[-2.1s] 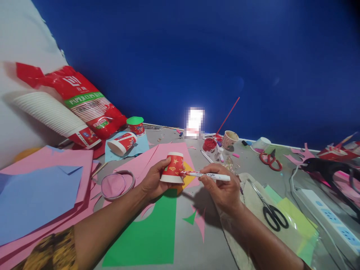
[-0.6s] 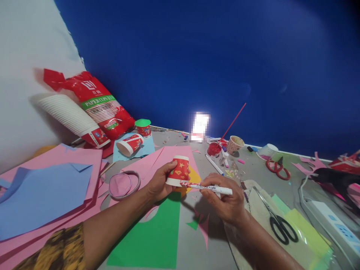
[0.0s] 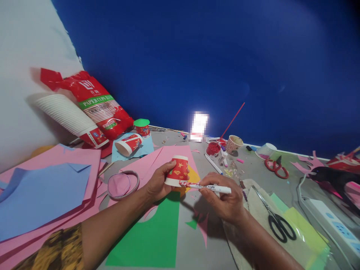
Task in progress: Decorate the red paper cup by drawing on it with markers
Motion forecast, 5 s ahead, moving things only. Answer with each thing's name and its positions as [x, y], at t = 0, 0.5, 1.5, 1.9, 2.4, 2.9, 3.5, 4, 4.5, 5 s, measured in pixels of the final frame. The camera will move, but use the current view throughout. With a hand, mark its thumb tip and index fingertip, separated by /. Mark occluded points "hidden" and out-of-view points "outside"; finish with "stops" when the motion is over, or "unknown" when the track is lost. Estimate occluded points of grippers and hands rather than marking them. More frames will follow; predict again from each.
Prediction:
white acrylic marker with red tip: [206, 187] [207, 187] [237, 161] [207, 184] [206, 185] [207, 183] [204, 189] [210, 184] [206, 187] [211, 186]
right hand: [202, 186]/[200, 189] [203, 186]/[200, 190] [238, 156]/[233, 158] [205, 182]/[203, 185] [203, 182]/[202, 186] [204, 181]/[200, 185] [199, 187]/[195, 186] [203, 182]/[198, 183] [200, 186]/[197, 185] [203, 183]/[200, 183]

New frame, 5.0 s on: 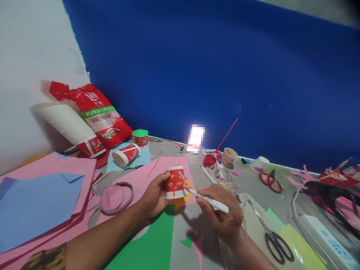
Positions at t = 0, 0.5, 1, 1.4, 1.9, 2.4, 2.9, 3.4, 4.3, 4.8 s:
left hand: [173, 174]/[180, 169] [173, 173]/[181, 173] [173, 174]/[183, 176] [172, 173]/[183, 176] [172, 173]/[184, 176] [172, 173]/[183, 175] [173, 174]/[182, 168] [175, 176]/[182, 167] [178, 177]/[183, 169] [179, 178]/[184, 171]
right hand: [199, 196]/[196, 196] [200, 194]/[197, 196] [201, 192]/[199, 195] [205, 190]/[201, 196] [204, 192]/[200, 201] [205, 192]/[201, 204] [207, 190]/[203, 198] [206, 191]/[201, 198] [203, 191]/[198, 200] [202, 193]/[197, 201]

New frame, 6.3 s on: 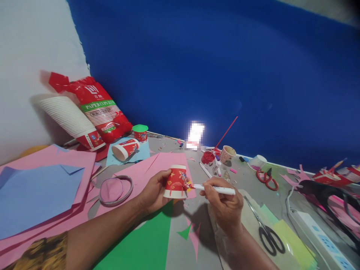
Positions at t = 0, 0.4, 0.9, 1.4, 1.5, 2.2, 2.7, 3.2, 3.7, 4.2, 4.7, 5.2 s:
white acrylic marker with red tip: [210, 189] [208, 189] [208, 190] [207, 193] [206, 193] [203, 195] [201, 196] [209, 189] [206, 191] [200, 199] [202, 194] [203, 192]
left hand: [174, 171]/[184, 173] [173, 171]/[184, 171] [173, 171]/[184, 169] [177, 173]/[181, 167] stops
right hand: [207, 183]/[203, 192] [205, 184]/[201, 194] [205, 185]/[202, 195] [203, 188]/[199, 196] [202, 188]/[198, 196] [199, 189]/[196, 201] [198, 191]/[195, 203] [204, 186]/[200, 187] [201, 190]/[200, 190] [195, 194]/[193, 201] [199, 192]/[196, 199] [199, 191]/[195, 197]

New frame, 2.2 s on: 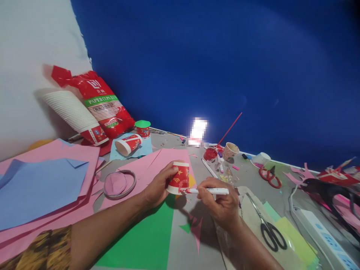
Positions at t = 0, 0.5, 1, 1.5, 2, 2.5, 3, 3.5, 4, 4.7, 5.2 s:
white acrylic marker with red tip: [205, 191] [204, 191] [211, 185] [209, 187] [203, 194] [205, 189] stops
right hand: [202, 184]/[198, 196] [200, 186]/[197, 198] [207, 182]/[203, 183] [204, 185]/[203, 186] [198, 189]/[196, 196] [202, 187]/[198, 194] [202, 186]/[198, 192] [200, 187]/[197, 194] [201, 187]/[198, 195] [205, 185]/[202, 193] [205, 185]/[202, 194]

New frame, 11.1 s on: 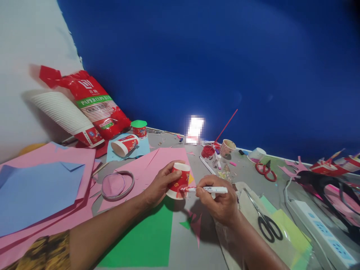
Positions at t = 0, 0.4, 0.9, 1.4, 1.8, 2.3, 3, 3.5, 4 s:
left hand: [184, 172]/[185, 164] [183, 170]/[185, 164] [182, 169]/[185, 163] [180, 168]/[185, 162] [178, 167]/[185, 161] [178, 166]/[184, 161] [177, 166]/[183, 161] [178, 166]/[183, 162] [180, 167]/[182, 162]
right hand: [201, 186]/[198, 195] [204, 182]/[201, 190] [203, 181]/[200, 190] [206, 180]/[202, 189] [206, 180]/[203, 188] [205, 184]/[203, 193] [203, 185]/[201, 194] stops

